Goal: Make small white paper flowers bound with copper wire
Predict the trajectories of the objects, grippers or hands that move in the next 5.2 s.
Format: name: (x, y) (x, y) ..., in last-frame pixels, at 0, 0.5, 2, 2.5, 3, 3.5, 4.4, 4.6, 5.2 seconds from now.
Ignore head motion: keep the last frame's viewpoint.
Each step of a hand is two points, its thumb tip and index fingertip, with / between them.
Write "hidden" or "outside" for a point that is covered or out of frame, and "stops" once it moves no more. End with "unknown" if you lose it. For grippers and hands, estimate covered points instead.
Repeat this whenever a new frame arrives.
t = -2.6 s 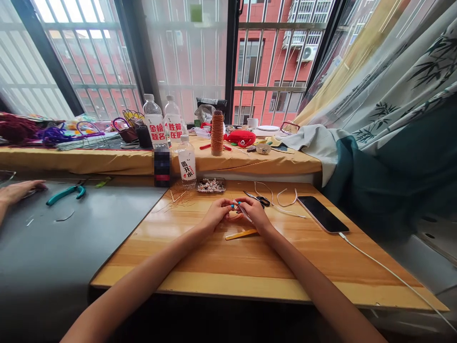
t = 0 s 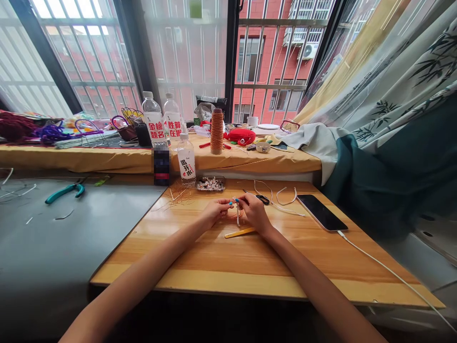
short white paper strip: (238, 215) (244, 212) (247, 210) (239, 208) (230, 206) hidden hidden hidden hidden
left hand: (235, 206)/(236, 203) (234, 206)/(238, 205) (235, 211)/(242, 214) (240, 214)/(245, 215) (233, 200)/(233, 201) (233, 201)/(234, 200) (234, 206)/(235, 205) stops
right hand: (239, 200)/(238, 204) (242, 197)/(241, 201) (241, 197)/(244, 203) (261, 184)/(258, 189) (234, 207)/(230, 205) (239, 203)/(234, 200) (239, 205)/(236, 207) stops

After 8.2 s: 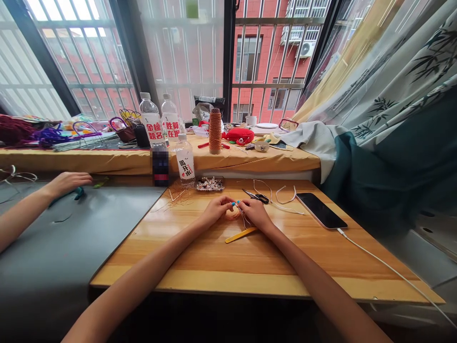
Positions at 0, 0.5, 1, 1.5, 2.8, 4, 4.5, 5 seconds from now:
black scissors: (259, 197) (259, 197) (259, 197) (259, 197) hidden (255, 193) (259, 194) (237, 208)
short white paper strip: (241, 215) (240, 214) (239, 208) hidden (230, 203) (218, 188) (218, 187) (222, 187)
left hand: (234, 204)/(235, 202) (234, 203)/(236, 203) (230, 209)/(239, 210) (231, 212)/(240, 217) (230, 198)/(230, 200) (222, 191)/(222, 193) (222, 192)/(221, 193) (226, 193)/(225, 194)
right hand: (240, 202)/(241, 213) (239, 202)/(240, 212) (241, 200)/(239, 208) (241, 202)/(241, 210) (247, 195)/(245, 188) (253, 193)/(254, 187) (251, 191)/(255, 186) (231, 211)/(229, 211)

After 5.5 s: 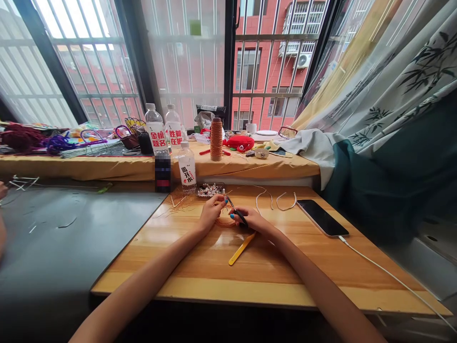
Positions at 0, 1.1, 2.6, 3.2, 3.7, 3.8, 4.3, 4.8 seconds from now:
black scissors: (239, 214) (239, 215) (269, 203) (274, 205) stops
yellow tweezers: (241, 250) (241, 250) (241, 250) (250, 253) (250, 240) (246, 233) (233, 207) (232, 208)
right hand: (232, 217)/(230, 216) (229, 216)/(236, 225) (266, 202)/(268, 204) (243, 223)/(250, 226) (240, 217)/(244, 224) (240, 210)/(243, 217) (235, 211)/(233, 212) (236, 212)/(234, 208)

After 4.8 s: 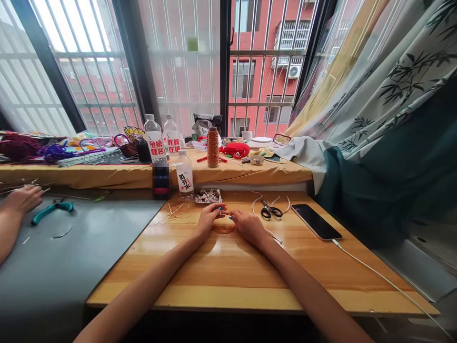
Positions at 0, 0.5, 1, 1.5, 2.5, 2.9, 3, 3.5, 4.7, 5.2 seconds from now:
yellow tweezers: (227, 213) (228, 214) (229, 213) (230, 213) (229, 212) (229, 213) (229, 213) (229, 212) (266, 216) (265, 215)
short white paper strip: (220, 199) (222, 200) (223, 200) (224, 200) (225, 204) (224, 204) (224, 204) (225, 205) (231, 210) (231, 212)
left hand: (223, 209)/(225, 206) (226, 210)/(227, 208) (227, 211)/(228, 209) (228, 212)/(229, 209) (227, 212)/(230, 209) (226, 212)/(229, 209) (227, 212)/(230, 210) (227, 213)/(230, 210) (228, 208)/(226, 216) (229, 212)/(230, 217)

